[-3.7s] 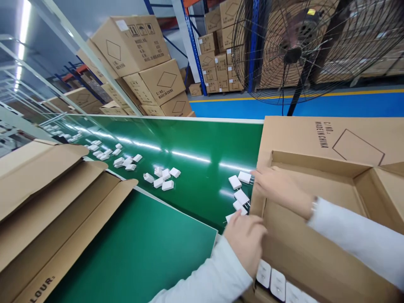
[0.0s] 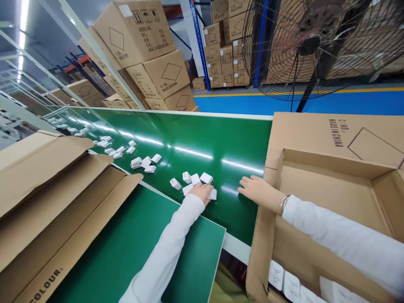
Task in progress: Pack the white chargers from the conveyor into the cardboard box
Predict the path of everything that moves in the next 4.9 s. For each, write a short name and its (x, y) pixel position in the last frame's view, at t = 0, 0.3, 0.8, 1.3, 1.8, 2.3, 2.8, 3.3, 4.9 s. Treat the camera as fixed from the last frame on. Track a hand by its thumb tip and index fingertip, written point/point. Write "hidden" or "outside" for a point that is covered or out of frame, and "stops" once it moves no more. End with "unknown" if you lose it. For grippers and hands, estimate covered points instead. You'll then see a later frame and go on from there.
white charger: hidden (265, 201) (316, 252) hidden hidden hidden hidden hidden hidden
white charger: (212, 194) (254, 226) (302, 242) hidden hidden hidden hidden hidden hidden
white charger: (188, 189) (188, 189) (188, 189) (188, 189) (205, 199) (250, 247) (297, 236) hidden hidden
white charger: (206, 178) (206, 178) (206, 178) (206, 178) (221, 186) (265, 231) (312, 236) hidden hidden
white charger: (175, 183) (175, 183) (175, 183) (175, 183) (175, 183) (175, 183) (175, 183) (175, 183) (344, 200)
white charger: (187, 178) (187, 178) (187, 178) (187, 178) (187, 178) (187, 178) (187, 178) (187, 178) (345, 217)
white charger: (196, 179) (196, 179) (196, 179) (196, 179) (196, 179) (196, 179) (196, 179) (196, 179) (336, 229)
left hand: (208, 201)/(214, 191) (254, 229)/(257, 213) (293, 253)/(301, 234) unknown
right hand: (249, 190)/(243, 195) (269, 190)/(255, 191) (329, 253)/(315, 232) unknown

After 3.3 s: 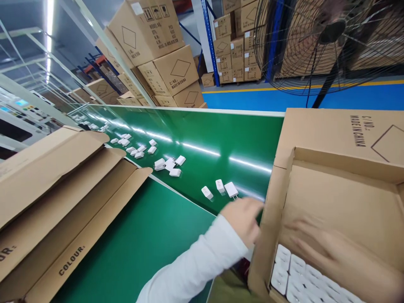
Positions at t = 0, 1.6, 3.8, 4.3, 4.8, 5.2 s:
white charger: (207, 193) (345, 201) hidden hidden hidden hidden
white charger: (220, 186) (331, 215) hidden hidden hidden hidden
white charger: (231, 189) (339, 230) hidden hidden hidden hidden
white charger: (175, 173) (175, 173) (175, 173) (175, 173) (200, 191) (188, 191)
white charger: (181, 160) (181, 160) (181, 160) (181, 160) (181, 160) (209, 170)
left hand: (249, 224)/(259, 205) (271, 212)/(264, 197) (155, 123)/(158, 120) (196, 182)/(197, 175) (200, 191)/(205, 181) (212, 192)/(217, 190)
right hand: (289, 240)/(278, 232) (323, 190)/(306, 194) unknown

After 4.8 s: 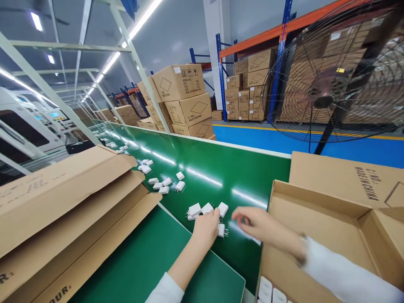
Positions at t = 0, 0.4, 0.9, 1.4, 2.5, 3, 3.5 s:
white charger: (220, 230) (216, 231) (209, 234) (250, 279) hidden hidden hidden
white charger: (222, 209) (222, 205) (241, 226) (290, 277) hidden hidden hidden
white charger: hidden hidden (205, 228) (249, 256) (300, 271) hidden hidden
white charger: (207, 209) (207, 209) (210, 212) (272, 274) (333, 292) hidden hidden
white charger: (194, 210) (194, 210) (194, 210) (194, 210) (194, 210) (194, 210) (226, 235)
white charger: (193, 216) (193, 216) (193, 216) (193, 216) (193, 216) (193, 216) (226, 242)
left hand: (211, 228)/(216, 216) (223, 231)/(228, 229) (213, 235)/(216, 227) (235, 241)/(256, 247) (315, 299)/(307, 268) (253, 240)/(258, 230) (221, 246)/(228, 234)
right hand: (231, 223)/(230, 217) (221, 215)/(220, 212) (212, 218)/(212, 213) (278, 283)/(269, 254) outside/(325, 282) (317, 261)/(310, 255) (286, 247)/(285, 258)

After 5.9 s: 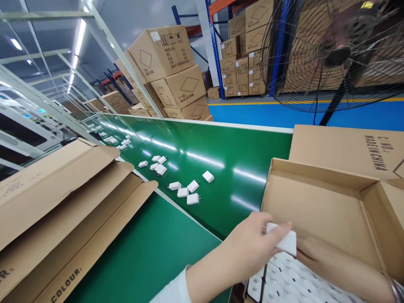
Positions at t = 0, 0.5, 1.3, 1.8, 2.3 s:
white charger: (208, 177) (208, 177) (201, 180) (210, 189) (275, 263)
white charger: (193, 186) (193, 186) (193, 186) (205, 193) (262, 259)
white charger: (193, 199) (193, 199) (178, 189) (180, 191) (236, 256)
white charger: (183, 192) (183, 192) (183, 192) (192, 198) (249, 258)
left hand: (273, 245)/(286, 225) (266, 242)/(273, 231) (183, 200)/(186, 190) (193, 204)/(200, 198) (259, 280)/(254, 243)

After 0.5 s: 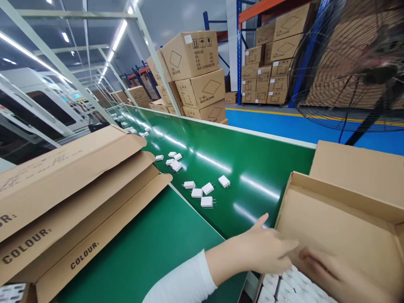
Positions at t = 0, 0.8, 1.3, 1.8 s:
white charger: (224, 181) (216, 180) (227, 190) (314, 275)
white charger: (208, 189) (208, 189) (222, 193) (294, 268)
white charger: (207, 202) (196, 185) (196, 187) (261, 260)
white charger: (197, 193) (197, 193) (207, 196) (278, 265)
left hand: (282, 255)/(290, 245) (196, 196)/(200, 188) (205, 203)/(212, 198) (278, 291)/(276, 253)
right hand: (309, 254)/(301, 254) (222, 186)/(223, 182) (232, 201)/(227, 195) (281, 274)/(280, 250)

